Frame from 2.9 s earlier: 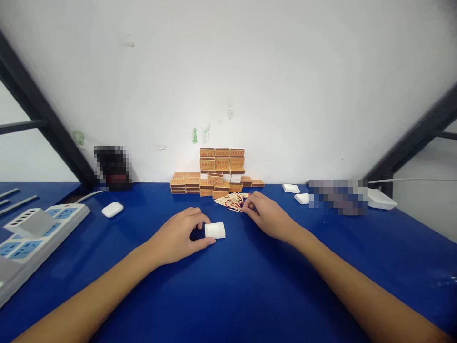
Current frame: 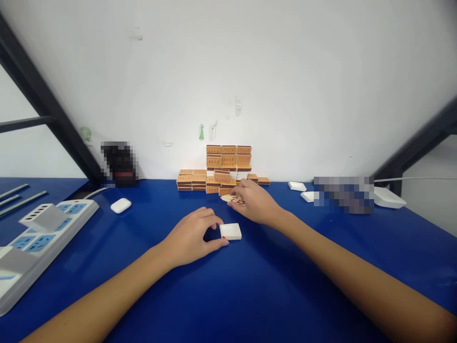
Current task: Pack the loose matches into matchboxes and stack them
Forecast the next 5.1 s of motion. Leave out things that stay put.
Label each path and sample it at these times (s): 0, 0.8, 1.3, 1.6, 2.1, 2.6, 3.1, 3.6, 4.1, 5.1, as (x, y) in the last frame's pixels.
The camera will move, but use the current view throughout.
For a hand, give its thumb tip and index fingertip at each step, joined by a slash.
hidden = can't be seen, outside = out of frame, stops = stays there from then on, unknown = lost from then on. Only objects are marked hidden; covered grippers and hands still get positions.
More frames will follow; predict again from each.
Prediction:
small bunch of red-tipped matches: hidden hidden hidden (251, 213) (245, 217) (242, 208) (244, 209) (246, 205) (237, 207) (231, 230)
left hand: (228, 241)/(225, 230) (230, 250)/(228, 236) (230, 244)/(228, 233) (230, 244)/(227, 232) (230, 244)/(228, 231) (229, 242)/(230, 227) (226, 235)/(231, 221) (241, 248)/(228, 220) (239, 236)/(238, 211) (229, 239)/(232, 205)
right hand: (230, 202)/(232, 198) (246, 219)/(245, 216) (271, 210)/(271, 212) (252, 218)/(250, 212) (244, 216)/(247, 220) (242, 207)/(244, 212) (241, 208)/(245, 214) (242, 204)/(246, 214) (235, 208)/(236, 216) (236, 226)/(235, 230)

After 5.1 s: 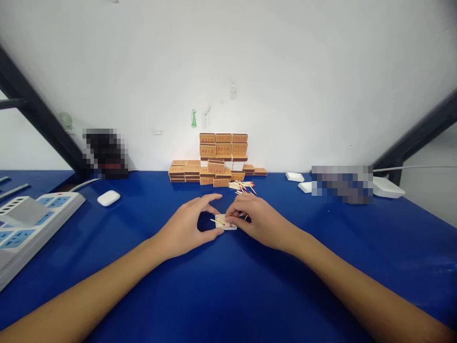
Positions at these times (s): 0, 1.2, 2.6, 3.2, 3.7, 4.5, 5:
bunch of red-tipped matches: hidden hidden (245, 217) (243, 188) (220, 217) (223, 225) (224, 226)
right hand: (229, 218)/(228, 222) (242, 206)/(241, 208) (245, 215)/(249, 222) (238, 192)/(244, 202) (220, 216)/(222, 219) (236, 223)/(235, 226) (233, 225)/(236, 231)

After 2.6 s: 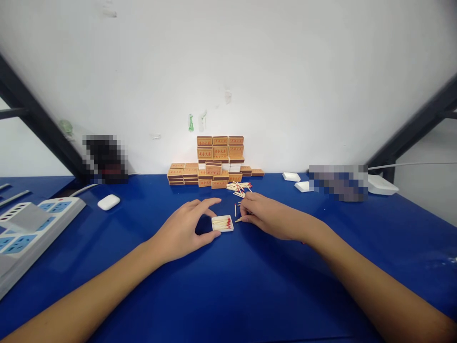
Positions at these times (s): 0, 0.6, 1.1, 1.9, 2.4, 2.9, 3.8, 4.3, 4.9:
bunch of red-tipped matches: (242, 217) (239, 188) (218, 217) (221, 225) stops
right hand: (242, 215)/(246, 221) (234, 193)/(241, 202) (218, 216)/(220, 219) (234, 223)/(233, 226) (231, 225)/(234, 230) (230, 220)/(227, 223) (229, 220)/(228, 224) (225, 225)/(220, 230) (230, 222)/(230, 225)

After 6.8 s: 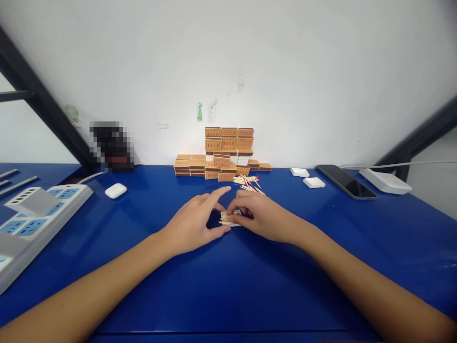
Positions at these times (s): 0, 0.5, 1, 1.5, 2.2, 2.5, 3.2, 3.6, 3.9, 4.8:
white matchbox tray: (231, 219) (231, 219) (229, 219) (232, 221) (231, 221) (232, 222) (231, 219) (229, 216) (229, 214) (221, 203)
left hand: (227, 228)/(232, 189) (227, 227)/(234, 188) (227, 227)/(235, 189) (227, 228)/(234, 189) (228, 229)/(234, 189) (228, 229)/(234, 190) (226, 228)/(236, 191) (225, 225)/(235, 188) (225, 225)/(232, 187) (219, 211)/(223, 180)
right hand: (232, 215)/(229, 217) (235, 214)/(234, 218) (226, 222)/(227, 226) (228, 215)/(232, 221) (233, 217)/(235, 222) (232, 215)/(235, 220) (232, 220)/(234, 222) (242, 219)/(240, 221) (242, 220)/(240, 222) (253, 197)/(254, 200)

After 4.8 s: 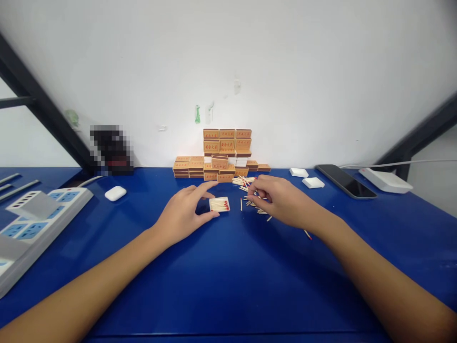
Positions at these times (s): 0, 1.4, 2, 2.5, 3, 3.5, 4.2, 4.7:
white matchbox tray: (219, 205) (227, 213) (230, 217) (229, 218) (230, 218) stops
red-tipped match: (249, 197) (232, 204) hidden hidden hidden hidden hidden hidden
a few red-tipped matches: hidden hidden hidden (264, 209) (263, 210) (259, 204) (231, 221) (230, 220)
left hand: (217, 213)/(221, 182) (224, 221)/(227, 191) (227, 223)/(231, 193) (225, 223)/(231, 197) (226, 224)/(232, 197) (227, 226)/(233, 198) (229, 229)/(233, 196) (228, 229)/(234, 197)
right hand: (252, 198)/(252, 201) (236, 201)/(234, 206) (260, 194)/(258, 196) (268, 213)/(263, 206) (263, 211)/(267, 212) (258, 203)/(263, 207) (229, 221)/(235, 223) (243, 220)/(240, 221)

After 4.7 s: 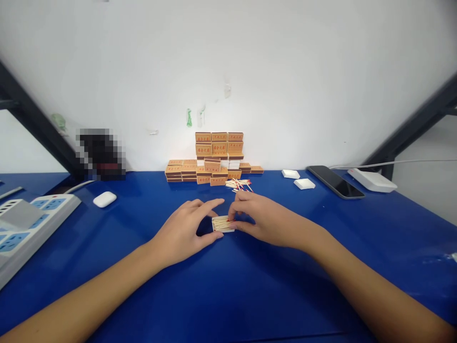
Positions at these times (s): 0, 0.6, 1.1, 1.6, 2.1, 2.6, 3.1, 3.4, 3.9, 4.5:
red-tipped match: hidden hidden hidden hidden hidden hidden hidden (254, 213) (241, 213) (223, 226)
right hand: (235, 223)/(233, 224) (229, 222)/(229, 225) (227, 222)/(228, 227) (226, 227)/(226, 228) (229, 220)/(228, 224) (236, 204)/(234, 209) (246, 183)/(250, 189) (255, 213)/(260, 210) (242, 210)/(246, 216) (227, 229)/(228, 234)

